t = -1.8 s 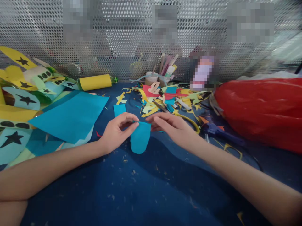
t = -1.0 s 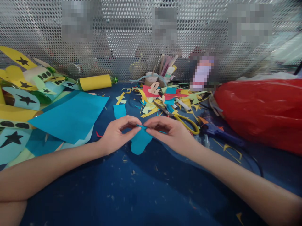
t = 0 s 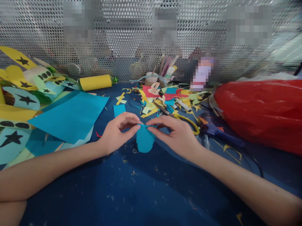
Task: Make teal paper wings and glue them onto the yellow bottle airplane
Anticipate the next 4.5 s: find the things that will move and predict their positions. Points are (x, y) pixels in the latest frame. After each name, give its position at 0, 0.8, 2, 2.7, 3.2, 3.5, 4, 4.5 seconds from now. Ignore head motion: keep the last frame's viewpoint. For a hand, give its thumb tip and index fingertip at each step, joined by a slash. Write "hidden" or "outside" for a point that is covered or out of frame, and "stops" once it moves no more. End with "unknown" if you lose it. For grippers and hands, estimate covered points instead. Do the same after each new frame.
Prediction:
teal paper wing: (145, 139) (141, 136) (139, 127) (137, 123) (138, 124) (139, 123) stops
dark blue hot glue gun: (215, 130) (215, 130) (215, 129) (153, 127) (151, 129) (152, 129) (151, 129) (156, 124)
left hand: (140, 127)/(138, 122) (137, 123)/(138, 120) (133, 116)/(132, 115) (130, 114)/(133, 110) (131, 115)/(135, 112) stops
right hand: (150, 128)/(146, 125) (151, 119)/(145, 122) (210, 133)/(219, 127) (148, 130)/(150, 137) (145, 133)/(149, 140) (147, 131)/(150, 137) (146, 132)/(150, 137) (150, 125)/(156, 135)

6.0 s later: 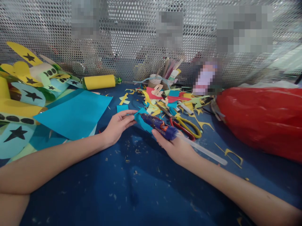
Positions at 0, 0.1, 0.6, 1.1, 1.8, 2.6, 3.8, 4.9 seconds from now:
teal paper wing: (143, 123) (144, 123) (145, 117) (146, 123) (143, 130) (146, 138) (147, 140) (144, 142)
dark blue hot glue gun: (160, 127) (160, 127) (156, 131) (184, 129) (214, 128) (219, 130) stops
left hand: (137, 116)/(139, 112) (137, 116)/(139, 112) (136, 115)/(138, 113) (135, 115)/(137, 113) (136, 118)/(139, 117) (141, 122)/(147, 122) (144, 125)/(145, 125) (141, 127)/(146, 127)
right hand: (152, 129)/(160, 139) (152, 130)/(159, 140) (149, 134)/(155, 141) (170, 131)/(171, 135) (212, 135)/(217, 130) (149, 126)/(149, 122) (149, 127)/(148, 125) (148, 128)/(147, 128)

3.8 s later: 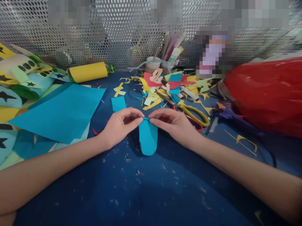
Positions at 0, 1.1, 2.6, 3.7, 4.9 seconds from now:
left hand: (143, 119)/(145, 118) (140, 122)/(146, 121) (138, 116)/(139, 115) (142, 120)/(142, 116) (139, 119)/(141, 115)

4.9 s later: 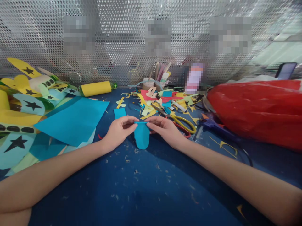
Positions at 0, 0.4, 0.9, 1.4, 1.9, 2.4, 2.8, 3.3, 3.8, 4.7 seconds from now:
left hand: (138, 125)/(139, 122) (138, 125)/(140, 123) (137, 124)/(140, 122) (138, 124)/(139, 123) (138, 123)/(138, 121) (139, 124)/(140, 124) (136, 122)/(139, 121) (141, 128)/(142, 126) (139, 124)/(141, 121) (135, 118)/(141, 121)

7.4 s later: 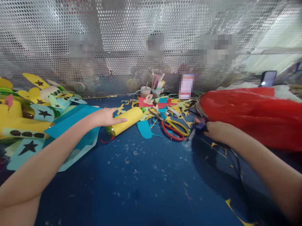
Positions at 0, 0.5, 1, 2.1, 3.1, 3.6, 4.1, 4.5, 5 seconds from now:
dark blue hot glue gun: (201, 126) (187, 115) (175, 124) (175, 124) (176, 123) (176, 123) (177, 123) (177, 122) (197, 110)
green bottle wrapped in yellow paper: (126, 121) (128, 122) (133, 122) (134, 122) (134, 122) (135, 123) (136, 122) (135, 122) (131, 120)
left hand: (127, 121)/(118, 108) (132, 123)/(125, 111) (135, 119)/(128, 114) (137, 121)/(133, 116) (136, 122)/(134, 117) (136, 122)/(134, 116) (137, 120)/(134, 116) (137, 121)/(135, 118) (134, 117)/(130, 113)
right hand: (205, 131)/(206, 133) (175, 117)/(175, 122) (168, 128)/(168, 137) (167, 128)/(170, 137) (168, 127)/(171, 138) (167, 128)/(171, 138) (168, 126)/(173, 138) (168, 127)/(173, 138) (190, 114)/(191, 116)

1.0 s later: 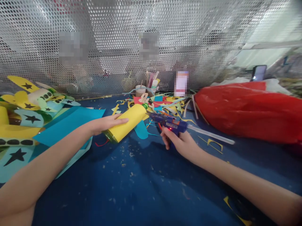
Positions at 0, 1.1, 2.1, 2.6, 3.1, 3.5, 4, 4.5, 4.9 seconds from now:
dark blue hot glue gun: (170, 123) (170, 123) (170, 122) (171, 122) (171, 122) (171, 122) (191, 107) (194, 116) (197, 124)
green bottle wrapped in yellow paper: (126, 123) (128, 123) (129, 123) (129, 124) (130, 123) (130, 123) (125, 121) (119, 114) (119, 116)
left hand: (129, 120)/(123, 115) (131, 122)/(128, 116) (131, 122)/(129, 117) (130, 122)/(129, 116) (131, 121)/(129, 117) (131, 121)/(130, 118) (127, 118)/(125, 114) (122, 111)/(122, 110) (124, 112)/(124, 110)
right hand: (163, 127)/(163, 137) (162, 128)/(165, 136) (162, 127)/(167, 138) (162, 127)/(167, 138) (163, 126)/(169, 138) (163, 126)/(168, 137) (185, 112)/(186, 113) unknown

